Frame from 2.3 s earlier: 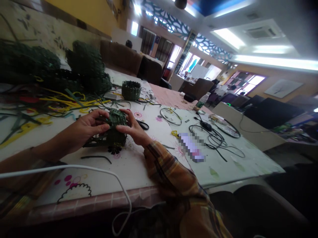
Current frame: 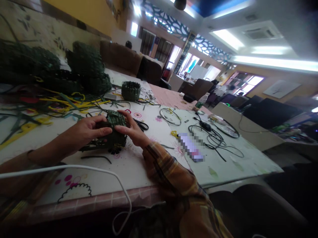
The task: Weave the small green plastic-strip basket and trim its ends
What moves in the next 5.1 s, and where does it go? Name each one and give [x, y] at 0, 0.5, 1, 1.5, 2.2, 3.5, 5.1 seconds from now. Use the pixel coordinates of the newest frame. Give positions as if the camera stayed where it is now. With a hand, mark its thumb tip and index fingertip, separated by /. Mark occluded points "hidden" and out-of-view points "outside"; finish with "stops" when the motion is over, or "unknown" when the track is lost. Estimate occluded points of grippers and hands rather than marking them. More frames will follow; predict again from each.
green woven basket with loose strip ends: [115, 131] [115, 130] [114, 131] [114, 131] [114, 130] [114, 128] [121, 120]
left hand: [114, 130]/[111, 128] [114, 125]/[115, 122] [115, 129]/[107, 129] [112, 126]/[115, 124] [112, 124]/[110, 126] [112, 123]/[110, 118] [88, 114]/[89, 115]
right hand: [113, 127]/[116, 112] [115, 124]/[116, 111] [113, 127]/[116, 112] [116, 123]/[117, 112] [113, 124]/[117, 112] [121, 118]/[119, 110] [137, 109]/[126, 115]

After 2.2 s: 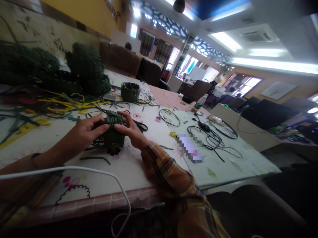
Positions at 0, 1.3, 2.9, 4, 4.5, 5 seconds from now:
green woven basket with loose strip ends: [113, 131] [113, 130] [120, 121] [116, 117] [112, 121] [114, 123]
left hand: [111, 125]/[109, 127] [111, 124]/[109, 119] [86, 115]/[88, 116] [109, 130]/[110, 115] [108, 133]/[111, 127] unknown
right hand: [112, 126]/[116, 113] [120, 119]/[118, 111] [136, 111]/[125, 117] [127, 117]/[122, 118] [118, 122]/[117, 120] [116, 124]/[117, 127]

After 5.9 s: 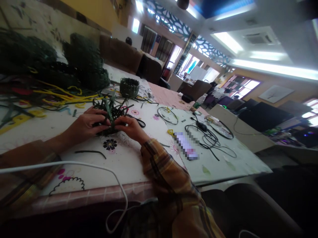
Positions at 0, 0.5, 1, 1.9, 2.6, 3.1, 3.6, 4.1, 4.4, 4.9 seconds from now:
right hand: [114, 127]/[114, 127] [114, 132]/[116, 134] [110, 131]/[114, 129] [112, 119]/[114, 123] [118, 117]/[116, 116] [113, 129]/[107, 126] [110, 133]/[105, 128] [114, 132]/[109, 128] [114, 131]/[109, 128] [111, 131]/[110, 130]

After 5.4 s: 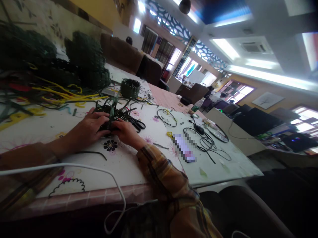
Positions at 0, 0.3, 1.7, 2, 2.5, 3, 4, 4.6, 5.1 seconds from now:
green woven basket with loose strip ends: [112, 119] [112, 119] [109, 114] [103, 108] [112, 116] [112, 116] [98, 105] stops
left hand: [109, 130]/[108, 126] [109, 132]/[106, 125] [104, 119]/[100, 106] [104, 120]/[84, 92] [111, 134]/[95, 98] [113, 136]/[97, 98] [94, 106]/[89, 99] [91, 105]/[85, 100] [86, 104]/[86, 103]
right hand: [112, 132]/[111, 133] [112, 132]/[110, 134] [108, 132]/[106, 135] [112, 129]/[103, 127] [118, 122]/[114, 121] [118, 121]/[118, 127] [136, 128]/[136, 121] [133, 124]/[133, 121] [133, 125]/[134, 121]

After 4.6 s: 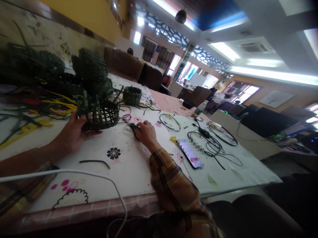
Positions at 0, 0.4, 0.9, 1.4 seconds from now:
green woven basket with loose strip ends: [100, 114] [100, 114] [101, 117] [110, 125]
left hand: [94, 115]/[90, 110] [90, 113]/[90, 113] [90, 113]/[95, 112] [103, 121]/[106, 122]
right hand: [136, 130]/[136, 128] [136, 132]/[137, 128] [127, 127]/[129, 116] [121, 130]/[121, 132]

